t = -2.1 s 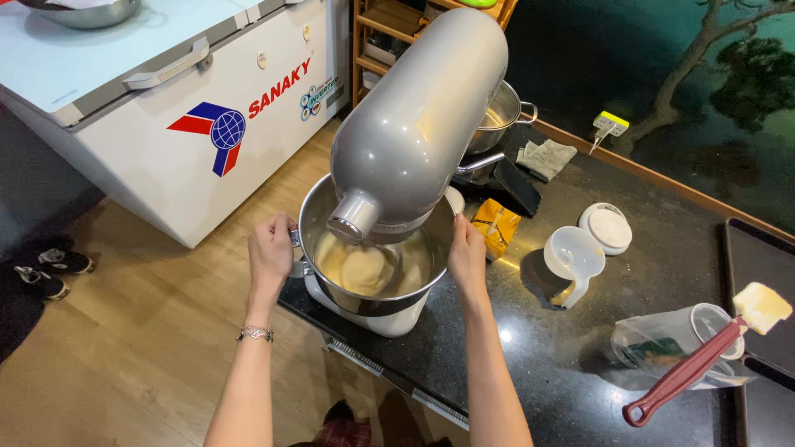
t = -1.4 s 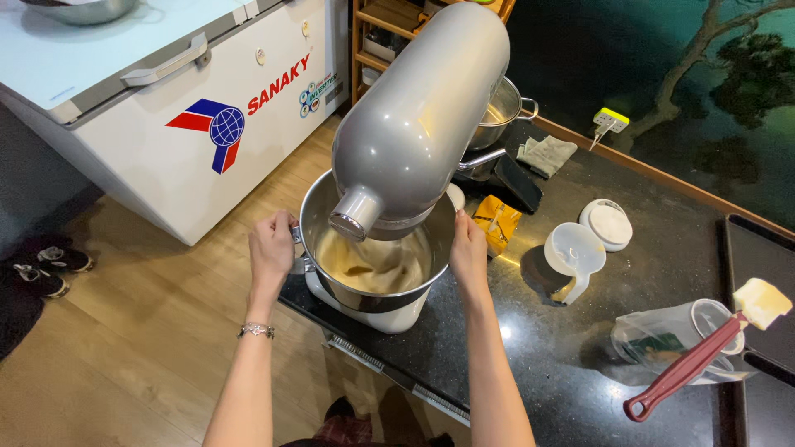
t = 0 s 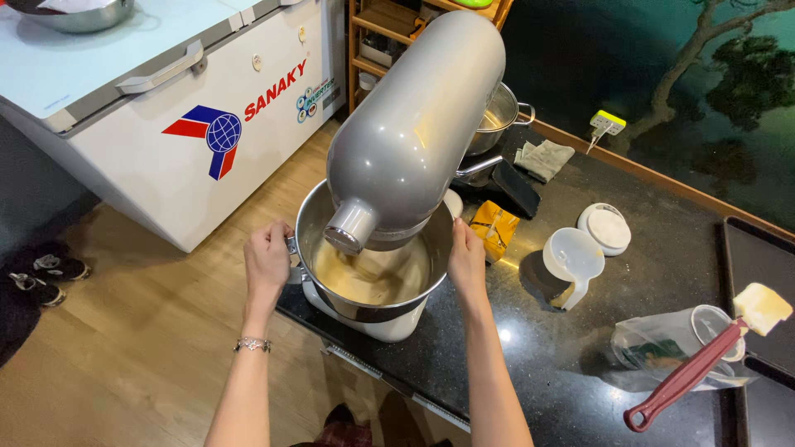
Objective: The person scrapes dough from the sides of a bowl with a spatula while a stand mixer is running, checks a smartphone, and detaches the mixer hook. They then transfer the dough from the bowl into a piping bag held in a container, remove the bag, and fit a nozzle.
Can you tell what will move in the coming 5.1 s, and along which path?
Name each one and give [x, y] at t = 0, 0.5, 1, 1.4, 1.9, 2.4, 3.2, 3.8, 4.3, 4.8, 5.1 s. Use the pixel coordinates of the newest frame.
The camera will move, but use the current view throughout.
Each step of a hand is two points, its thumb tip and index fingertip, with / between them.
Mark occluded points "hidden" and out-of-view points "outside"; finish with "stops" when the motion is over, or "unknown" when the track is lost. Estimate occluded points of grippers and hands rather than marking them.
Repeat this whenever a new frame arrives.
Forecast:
left hand: [281, 232]/[293, 250] [280, 233]/[292, 251] [281, 232]/[294, 251] [275, 222]/[284, 229] [342, 235]/[374, 259] [338, 236]/[365, 267] [331, 233]/[365, 268] stops
right hand: [460, 228]/[445, 231] [459, 228]/[447, 228] [459, 229]/[446, 231] [467, 220]/[442, 227] [430, 188]/[431, 203] [421, 191]/[452, 177] [424, 206]/[441, 185] stops

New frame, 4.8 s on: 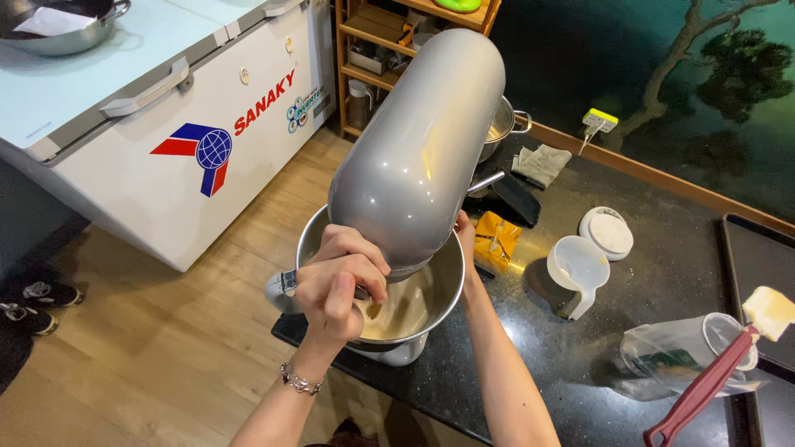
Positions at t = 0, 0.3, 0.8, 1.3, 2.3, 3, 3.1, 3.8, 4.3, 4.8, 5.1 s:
silver stand mixer head: [417, 148] [417, 148] [417, 148] [417, 148] [417, 148] [417, 148] [418, 151] [429, 113] [439, 85] [428, 86] [428, 86]
left hand: [344, 283]/[378, 311] [344, 282]/[377, 309] [346, 284]/[379, 311] [345, 285]/[379, 312] [345, 290]/[378, 313] [348, 288]/[378, 309] [351, 289]/[381, 307] [415, 107]/[421, 176] outside/[459, 65] [426, 221]/[418, 209] [552, 357]/[560, 360]
right hand: [426, 220]/[440, 201] [427, 221]/[441, 201] [427, 221]/[444, 199] [441, 214]/[443, 202] [441, 213]/[441, 203] [504, 190]/[475, 180] [511, 173]/[485, 174] [619, 319]/[632, 319] [666, 337]/[689, 326] [477, 241]/[490, 248] [529, 209]/[527, 214]

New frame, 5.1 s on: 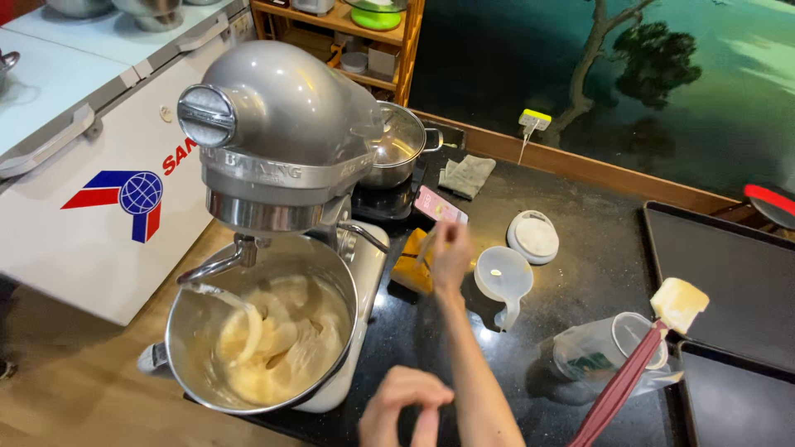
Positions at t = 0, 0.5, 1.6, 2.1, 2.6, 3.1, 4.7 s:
metal dough hook: [209, 286] [209, 286] [209, 286] [209, 286] [209, 286] [209, 286] [251, 340]
spatula with maroon handle: [636, 366] [636, 366] [636, 366] [636, 366] [636, 366] [655, 365] [415, 374]
beige paper napkin: [429, 242] [483, 234] [411, 373] [417, 329] [406, 327] stops
yellow tissue pack: [415, 262] [415, 262] [426, 256] [418, 240] stops
left hand: [430, 403]/[439, 405] [440, 364]/[448, 354] [419, 391]/[422, 373] [433, 341]/[429, 303] outside [192, 239]/[202, 230] [280, 299]/[265, 324]
right hand: [444, 228]/[442, 233] [519, 275]/[523, 268] [410, 280]/[442, 259] [432, 345]/[431, 330] [642, 385]/[705, 387] [633, 381]/[604, 387] [455, 440]/[435, 439]

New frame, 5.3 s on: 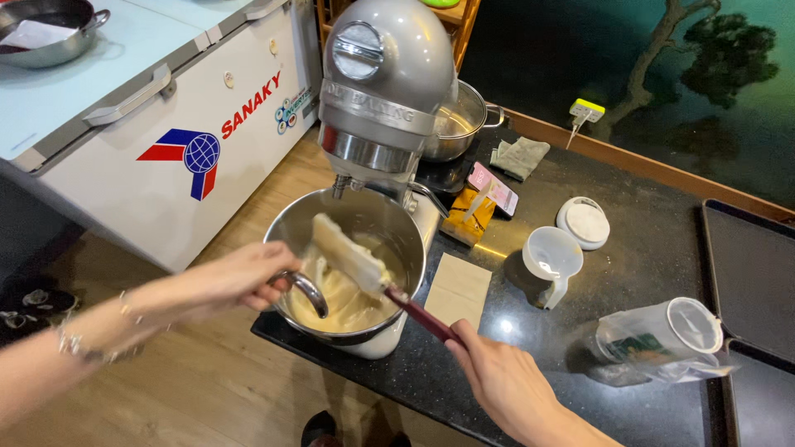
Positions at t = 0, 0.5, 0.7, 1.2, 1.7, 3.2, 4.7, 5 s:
metal dough hook: [311, 293] [319, 310] [322, 298] [326, 298] [326, 296] [327, 301] [321, 290] [320, 290]
spatula with maroon handle: [422, 317] [453, 302] [472, 290] [508, 295] [523, 256] [489, 322] [476, 307] [480, 295]
left hand: [299, 270]/[296, 284] [286, 291]/[271, 307] [297, 284]/[292, 299] [338, 305]/[326, 320] [318, 294]/[301, 302] [331, 301]/[321, 313] [256, 284]/[244, 296] [257, 287]/[245, 294]
right hand: [449, 355]/[462, 354] [468, 325]/[451, 303] [458, 306]/[481, 311] [446, 285]/[438, 289] [470, 246]/[509, 269] [428, 309]/[408, 283] [424, 286]/[398, 259] [447, 280]/[422, 246]

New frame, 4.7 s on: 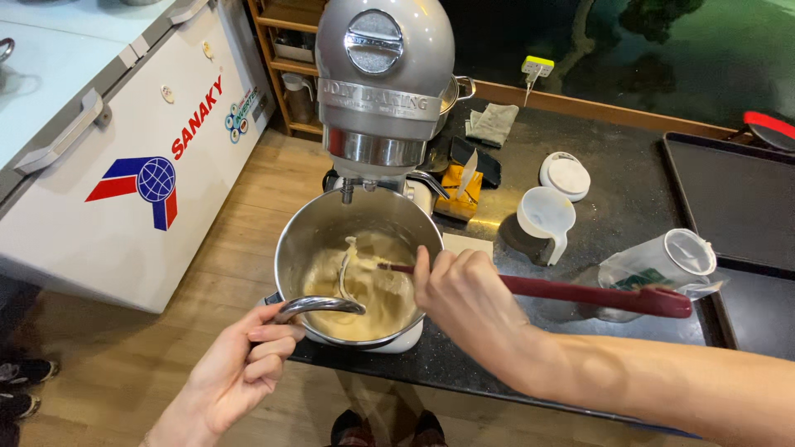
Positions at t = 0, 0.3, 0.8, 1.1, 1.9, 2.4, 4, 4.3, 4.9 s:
steel mixing bowl: [358, 267] [358, 267] [358, 267] [358, 267] [358, 267] [358, 267] [358, 267] [358, 267] [540, 356]
metal dough hook: [345, 302] [343, 301] hidden hidden [473, 265] [464, 261] [473, 273] stops
spatula with maroon handle: [509, 284] [507, 272] [443, 218] [465, 228] [465, 228] [465, 228] [454, 243] [439, 254] [639, 286]
right hand: [457, 275]/[421, 254] [473, 264]/[440, 235] [411, 243]/[432, 222] [515, 230]/[509, 213] [570, 286]/[569, 279] [642, 282]/[731, 262] [520, 235]/[535, 214] [459, 261]/[457, 257] [670, 284]/[656, 281]

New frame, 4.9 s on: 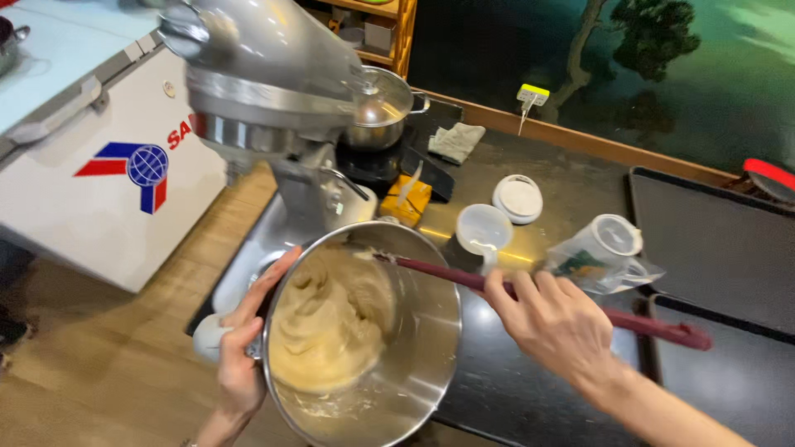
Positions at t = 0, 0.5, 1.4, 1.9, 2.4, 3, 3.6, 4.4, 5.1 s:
steel mixing bowl: [361, 335] [574, 434] [572, 397] [563, 392] [547, 364] [547, 367] [531, 368] [524, 315] [566, 323]
spatula with maroon handle: [509, 292] [688, 364] [653, 370] [573, 442] [670, 356] [660, 342] [585, 419] [586, 330] [600, 288]
tall container lined with piping bag: [596, 255] [596, 255] [596, 255] [596, 255] [596, 255] [596, 255] [596, 255] [596, 255] [635, 257]
left hand: [259, 327]/[294, 268] [492, 399]/[511, 352] [529, 360]/[549, 328] [509, 362]/[525, 328] [478, 326]/[500, 302] [478, 327]/[504, 301] [458, 316]/[488, 299] [438, 367]/[434, 328] [634, 282]/[569, 252]
right hand: [516, 286]/[505, 283] [684, 387]/[702, 377] [674, 384]/[649, 361] [595, 445]/outside [681, 377]/[669, 365] [654, 353]/[654, 348] [600, 421]/[610, 431] [654, 351]/[680, 380] [700, 310]/[733, 344]

